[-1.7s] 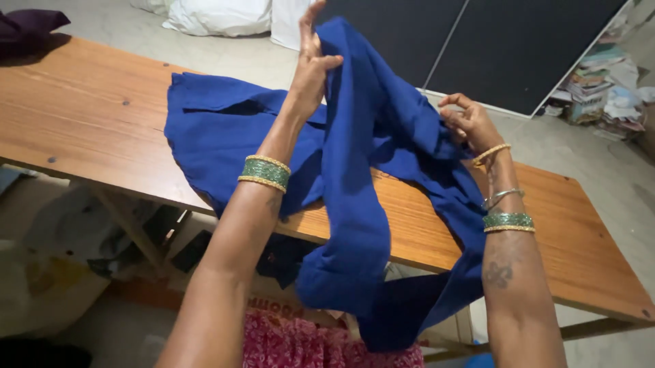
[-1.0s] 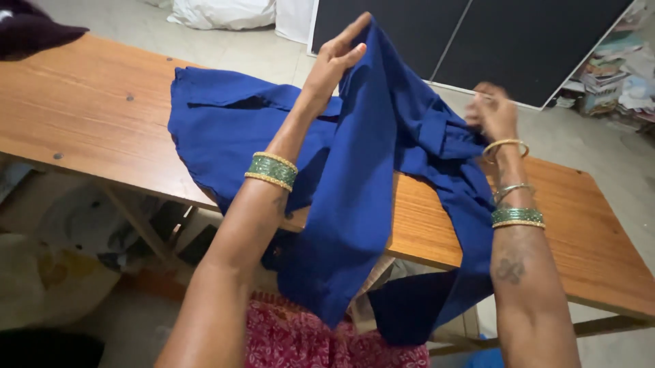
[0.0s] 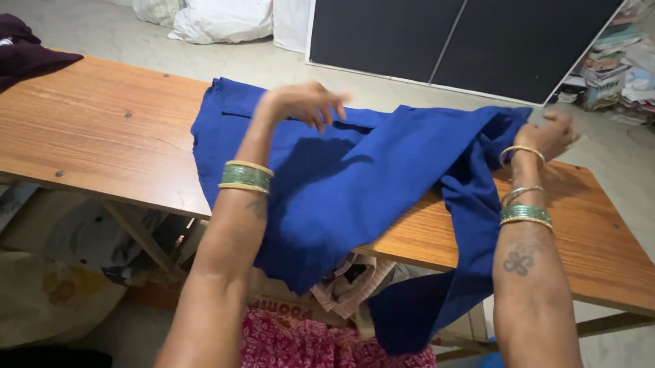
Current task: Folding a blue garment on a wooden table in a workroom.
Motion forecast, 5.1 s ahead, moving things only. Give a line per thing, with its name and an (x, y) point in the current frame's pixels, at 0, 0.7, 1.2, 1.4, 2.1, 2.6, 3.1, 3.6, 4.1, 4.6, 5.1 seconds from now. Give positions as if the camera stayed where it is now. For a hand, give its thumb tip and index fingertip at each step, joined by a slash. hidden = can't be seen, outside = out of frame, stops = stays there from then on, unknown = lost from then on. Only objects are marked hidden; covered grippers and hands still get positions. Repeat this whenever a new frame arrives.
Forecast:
blue long-sleeved shirt: (368, 174) (356, 133) (356, 151) (353, 149) (362, 186) (395, 208) (387, 199) (374, 202) (383, 198) (394, 200) (403, 197)
left hand: (346, 98)/(338, 113) (305, 37)/(323, 32) (334, 140)/(325, 92) (336, 128)/(322, 102) (288, 188)/(294, 157) (239, 132)/(217, 110) (305, 129)/(298, 110) (307, 113)/(297, 101) (302, 122)/(294, 91) (255, 157)/(249, 123) (260, 132)/(261, 113)
right hand: (543, 131)/(550, 120) (478, 122)/(474, 121) (459, 139)/(452, 131) (460, 138)/(458, 134) (523, 207)/(526, 204) (595, 241)/(596, 239) (483, 152)/(484, 144) (532, 160)/(547, 160) (560, 155)/(562, 151) (555, 200)/(561, 184) (564, 197)/(570, 181)

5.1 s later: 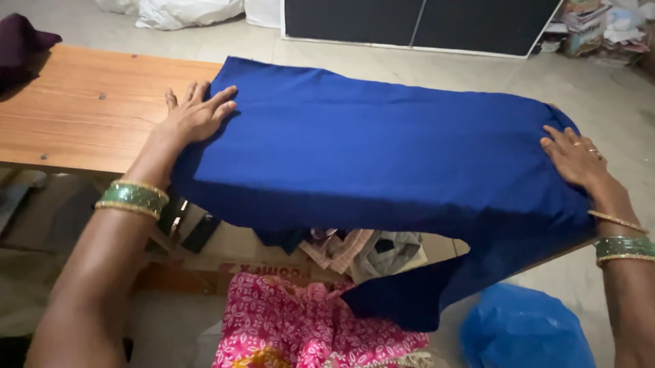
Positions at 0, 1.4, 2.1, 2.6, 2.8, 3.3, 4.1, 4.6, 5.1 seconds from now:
blue long-sleeved shirt: (384, 158) (371, 160) (371, 149) (355, 158) (349, 153) (345, 160) (347, 158) (346, 161) (345, 149)
left hand: (234, 106)/(234, 88) (246, 134)/(240, 105) (222, 207)/(253, 167) (205, 219)/(219, 165) (206, 218)/(216, 163) (197, 224)/(205, 171) (174, 224)/(193, 187) (228, 135)/(233, 115) (244, 149)/(237, 119)
right hand: (542, 142)/(548, 127) (519, 149)/(529, 134) (546, 173)/(555, 163) (557, 255)/(572, 217) (497, 276)/(501, 253) (532, 364)/(522, 336) (445, 310)/(453, 284) (558, 135)/(557, 126) (498, 115)/(510, 103)

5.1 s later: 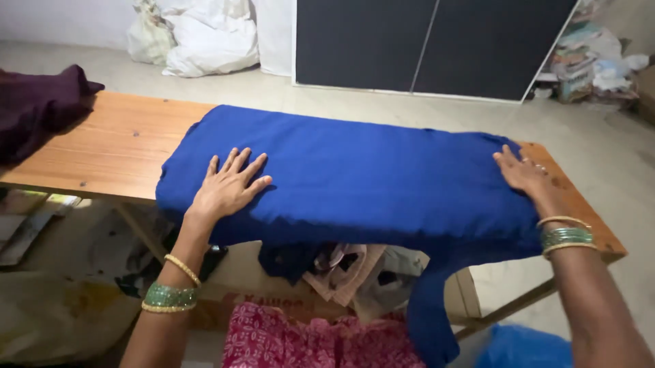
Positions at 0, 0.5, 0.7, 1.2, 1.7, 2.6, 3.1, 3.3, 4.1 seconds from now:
blue long-sleeved shirt: (358, 184) (371, 194) (375, 195) (379, 191) (379, 197) (368, 196) (370, 197) (373, 197) (386, 191)
left hand: (269, 182)/(263, 156) (291, 183)/(286, 160) (327, 163)/(315, 148) (365, 123)/(358, 111) (347, 121)/(343, 118) (287, 107)/(271, 107) (259, 108)/(247, 105) (256, 112)/(246, 101) (278, 112)/(266, 99)
right hand: (498, 155)/(508, 144) (530, 170)/(550, 169) (518, 142)/(531, 139) (485, 126)/(488, 124) (494, 124)/(506, 128) (536, 113)/(529, 138) (499, 136)/(518, 139) (501, 133)/(516, 137) (513, 132)/(526, 128)

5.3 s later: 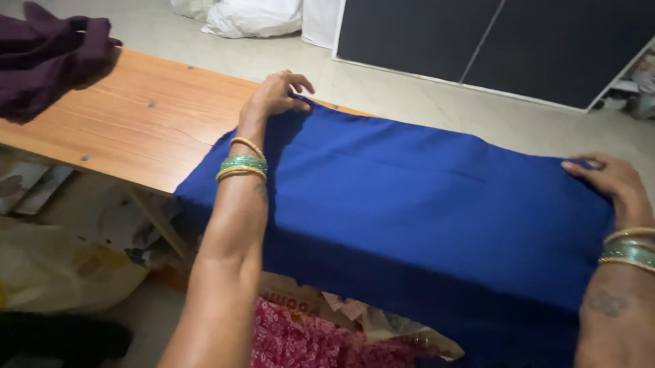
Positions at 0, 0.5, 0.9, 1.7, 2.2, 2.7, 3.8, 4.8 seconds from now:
blue long-sleeved shirt: (409, 215) (412, 219) (409, 218) (397, 216) (409, 213) (408, 213) (422, 209) (396, 205)
left hand: (308, 110)/(313, 88) (315, 89)/(311, 89) (301, 82)/(295, 82) (295, 85)/(284, 85) (305, 91)/(291, 87) (301, 85)/(290, 80) (352, 178)/(347, 143) (124, 213)/(110, 199)
right hand: (561, 168)/(577, 162) (569, 155)/(572, 146) (565, 157)/(567, 150) (551, 170)/(553, 159) (559, 161)/(560, 159) (557, 153)/(574, 158) (540, 248)/(544, 219) outside

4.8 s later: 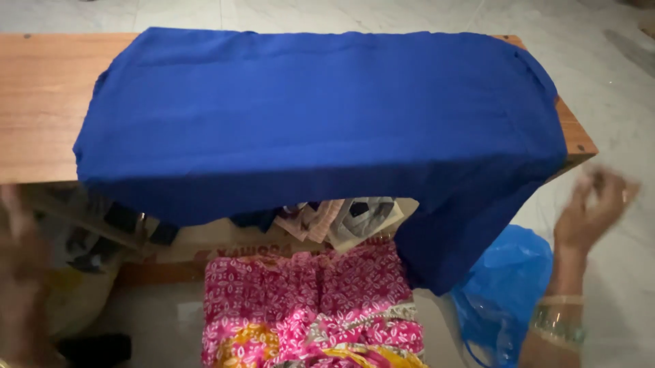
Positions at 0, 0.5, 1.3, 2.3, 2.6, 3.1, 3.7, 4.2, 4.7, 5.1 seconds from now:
blue long-sleeved shirt: (333, 123) (343, 119) (335, 119) (378, 93) (374, 89) (344, 85) (323, 72) (351, 84) (365, 80) (365, 80)
left hand: (37, 211)/(13, 203) (188, 221)/(162, 183) (188, 229)/(196, 234) (110, 39)/(129, 67) (149, 28)/(166, 49) (274, 44)/(266, 40) outside outside (243, 34)/(277, 22) (231, 60)/(264, 56)
right hand: (575, 179)/(577, 177) (494, 248)/(479, 240) unknown

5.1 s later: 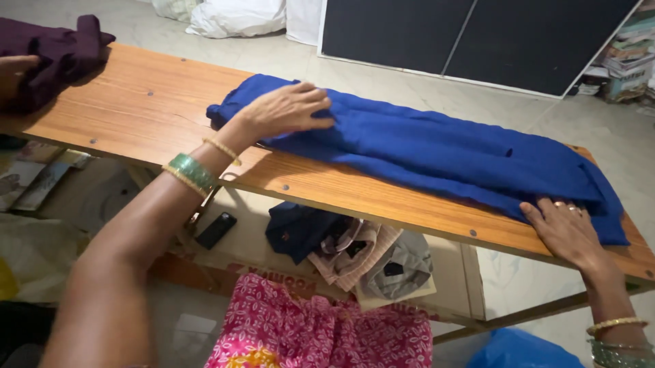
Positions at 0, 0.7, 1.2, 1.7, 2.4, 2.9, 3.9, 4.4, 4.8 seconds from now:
blue long-sleeved shirt: (414, 148) (420, 162) (413, 145) (414, 150) (407, 146) (401, 153) (395, 151) (398, 158) (386, 162)
left hand: (308, 114)/(335, 116) (366, 85)/(378, 74) (272, 98)/(258, 101) (271, 107)/(259, 104) (258, 118)/(256, 95) (246, 136)/(256, 114) (301, 105)/(281, 93) (318, 151)/(300, 121) (314, 157)/(294, 128)
right hand: (525, 208)/(540, 215) (368, 117)/(386, 97) (505, 68)/(480, 57) (507, 67)/(479, 54) (501, 40)/(467, 21) (479, 45)/(454, 27) (520, 121)/(522, 122) (515, 182)/(538, 167) (522, 187)/(544, 178)

